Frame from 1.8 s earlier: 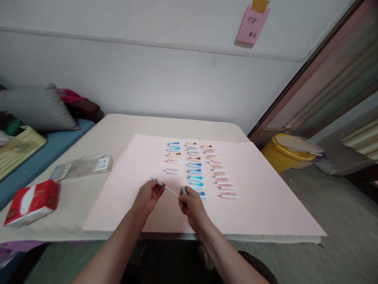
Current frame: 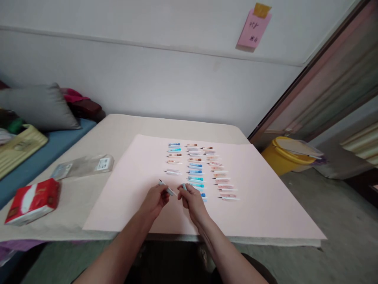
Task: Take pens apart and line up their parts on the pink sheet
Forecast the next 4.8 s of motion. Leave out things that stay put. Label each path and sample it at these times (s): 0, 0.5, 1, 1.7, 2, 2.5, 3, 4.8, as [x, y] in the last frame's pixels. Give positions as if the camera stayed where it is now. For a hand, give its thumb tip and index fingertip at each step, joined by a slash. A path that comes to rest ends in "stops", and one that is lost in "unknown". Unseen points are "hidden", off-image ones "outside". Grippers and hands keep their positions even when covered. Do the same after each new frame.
teal pen barrel: [184, 187] [182, 192] [173, 184] [167, 183] [169, 180] [170, 182] [174, 184] [174, 184]
left hand: [169, 186]/[167, 187] [167, 187]/[165, 188] [172, 189]/[170, 188] [170, 189]/[168, 184] [165, 189]/[162, 188] [171, 192]/[169, 189] [175, 193]/[171, 188] [107, 277]/[107, 278]
right hand: [181, 188]/[178, 190] [181, 187]/[179, 185] [170, 189]/[169, 188] [170, 188]/[167, 188] [176, 183]/[171, 185] [174, 182]/[171, 183] [185, 184]/[179, 181] unknown

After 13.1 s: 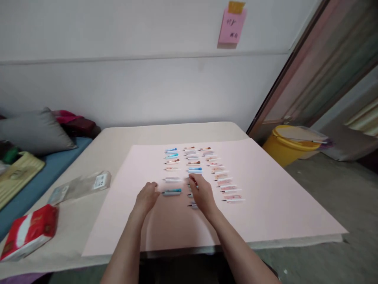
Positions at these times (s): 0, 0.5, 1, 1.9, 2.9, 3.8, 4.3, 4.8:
left hand: [157, 192]/[157, 187] [157, 198]/[158, 192] [159, 210]/[159, 208] [181, 236]/[190, 203] [186, 218]/[185, 216] [176, 210]/[182, 208] [175, 208]/[174, 194] [154, 192]/[154, 189]
right hand: [193, 181]/[188, 177] [187, 192]/[184, 193] [179, 202]/[176, 202] [182, 236]/[174, 232] unknown

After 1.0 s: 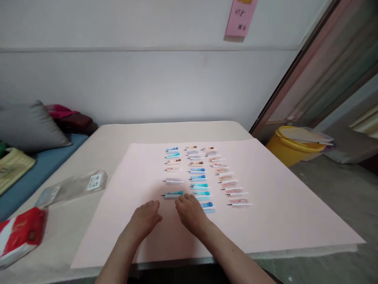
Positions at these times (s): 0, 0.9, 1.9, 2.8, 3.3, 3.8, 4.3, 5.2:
teal pen barrel: [176, 193] [176, 193] [176, 193] [176, 193] [176, 193] [176, 193] [170, 198] [170, 198]
left hand: [159, 215]/[159, 212] [186, 248]/[193, 208] [191, 227]/[190, 225] [179, 216]/[185, 213] [177, 214]/[176, 197] [153, 195]/[154, 192] [159, 201]/[160, 201] [165, 203]/[164, 198]
right hand: [181, 205]/[178, 206] [187, 250]/[177, 245] unknown

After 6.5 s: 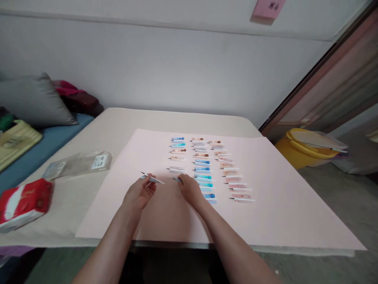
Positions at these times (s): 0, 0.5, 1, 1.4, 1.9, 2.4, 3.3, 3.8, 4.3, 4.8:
white pen refill: [152, 178] [156, 180] [168, 189] [181, 201] [181, 202] [181, 202] [178, 198] [177, 196] [175, 199] [176, 201]
light blue pen grip section: [146, 178] [151, 180] [165, 185] [176, 194] [177, 195] [177, 195] [173, 191] [171, 190] [153, 183] [157, 184]
left hand: [152, 176]/[149, 175] [154, 177]/[152, 177] [170, 183]/[171, 181] [185, 190]/[185, 190] [186, 192]/[186, 191] [186, 191]/[186, 191] [182, 188]/[181, 189] [181, 187]/[179, 187] [154, 175]/[153, 175] [158, 176]/[157, 176]
right hand: [182, 182]/[178, 183] [181, 192]/[180, 193] [181, 183]/[179, 180] [184, 177]/[184, 174] [183, 177]/[183, 174] [184, 177]/[184, 174] [181, 182]/[181, 176] [179, 183]/[179, 175] [171, 194]/[168, 188] [170, 195]/[169, 192]

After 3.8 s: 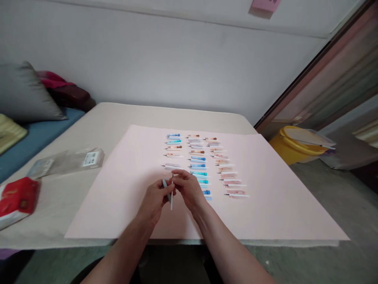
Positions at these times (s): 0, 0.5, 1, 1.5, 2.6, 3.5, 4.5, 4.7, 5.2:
white pen refill: [172, 193] [169, 197] [170, 199] [171, 199] [168, 197] [177, 199] [168, 189] [149, 178] [147, 177]
light blue pen grip section: [166, 187] [147, 181] [151, 182] [153, 182] [152, 181] [168, 189] [157, 184] [135, 176] [132, 175]
left hand: [175, 184]/[173, 184] [148, 173]/[147, 173] [152, 173]/[151, 174] [155, 174]/[154, 174] [155, 174]/[154, 174] [174, 183]/[175, 185] [162, 182]/[161, 182] [143, 175]/[141, 174] [139, 174]/[137, 173]
right hand: [174, 180]/[173, 172] [165, 191]/[163, 186] [164, 193]/[164, 189] [164, 194]/[164, 190] [164, 193]/[166, 191] [188, 174]/[184, 178] [182, 166]/[177, 170] [170, 176]/[168, 175] [164, 176]/[165, 177]

